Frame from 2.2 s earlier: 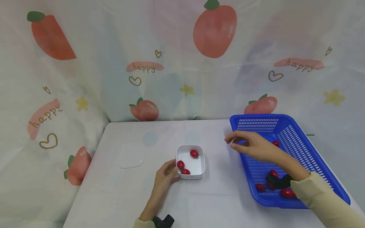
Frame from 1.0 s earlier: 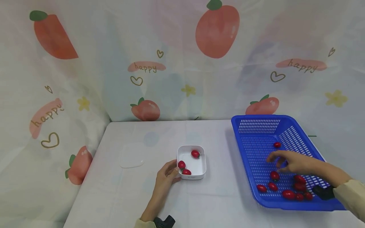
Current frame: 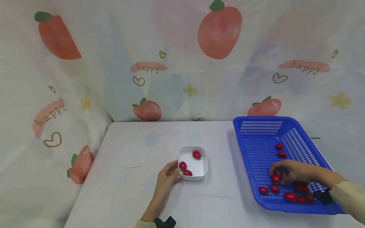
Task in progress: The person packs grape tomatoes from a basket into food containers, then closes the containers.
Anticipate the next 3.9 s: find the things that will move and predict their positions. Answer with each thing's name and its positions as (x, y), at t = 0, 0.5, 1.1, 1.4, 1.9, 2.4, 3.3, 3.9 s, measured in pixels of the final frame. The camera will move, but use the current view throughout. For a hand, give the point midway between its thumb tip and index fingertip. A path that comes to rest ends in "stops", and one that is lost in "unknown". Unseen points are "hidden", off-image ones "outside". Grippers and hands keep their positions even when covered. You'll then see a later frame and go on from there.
red grape tomato: (276, 179) (274, 174) (267, 168) (261, 165) (252, 157) (233, 160) (197, 159) (188, 155)
right hand: (282, 178) (279, 174) (271, 169) (266, 166) (256, 159) (238, 161) (203, 161) (195, 156)

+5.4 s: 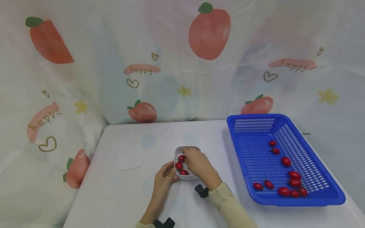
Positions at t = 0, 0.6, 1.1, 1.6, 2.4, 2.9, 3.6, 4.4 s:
red grape tomato: (286, 161) (286, 161) (286, 161) (286, 161) (286, 161) (286, 161) (282, 160) (278, 162)
right hand: (191, 157) (197, 158) (213, 165) (239, 170) (283, 165) (287, 161) (286, 162) (282, 162)

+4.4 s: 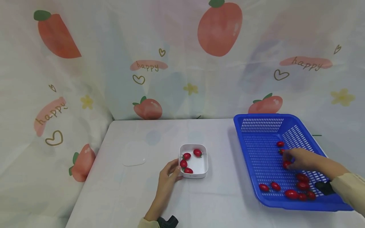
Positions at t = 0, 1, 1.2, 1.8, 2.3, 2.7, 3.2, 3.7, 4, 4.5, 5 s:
red grape tomato: (287, 165) (266, 153) (261, 153) (242, 153) (220, 153) (207, 155) (196, 156) (192, 161) (192, 163) stops
right hand: (290, 165) (269, 154) (264, 153) (246, 153) (224, 153) (212, 155) (200, 158) (197, 163) (196, 164) (198, 163) (202, 162)

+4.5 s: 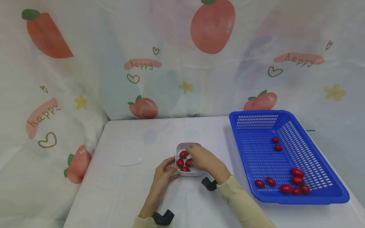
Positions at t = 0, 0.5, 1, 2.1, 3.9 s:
right hand: (194, 161) (198, 160) (211, 163) (275, 165) unknown

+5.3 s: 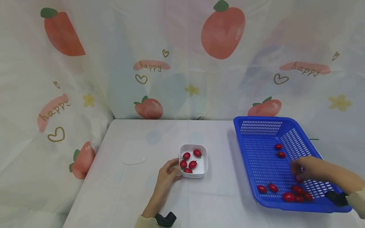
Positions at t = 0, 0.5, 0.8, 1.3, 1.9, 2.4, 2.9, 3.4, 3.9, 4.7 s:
red grape tomato: (299, 177) (296, 171) (289, 169) (279, 164) (264, 157) (243, 153) (221, 149) (205, 150) (196, 157) (191, 162)
right hand: (299, 176) (298, 169) (292, 167) (285, 162) (273, 155) (249, 151) (228, 147) (211, 148) (202, 155) (197, 161)

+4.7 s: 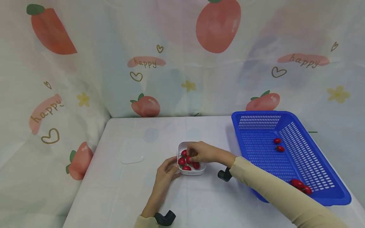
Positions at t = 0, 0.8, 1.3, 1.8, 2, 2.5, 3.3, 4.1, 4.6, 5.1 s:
right hand: (195, 158) (196, 161) (199, 155) (210, 149) (216, 147) (232, 140) (266, 136) (283, 146) unknown

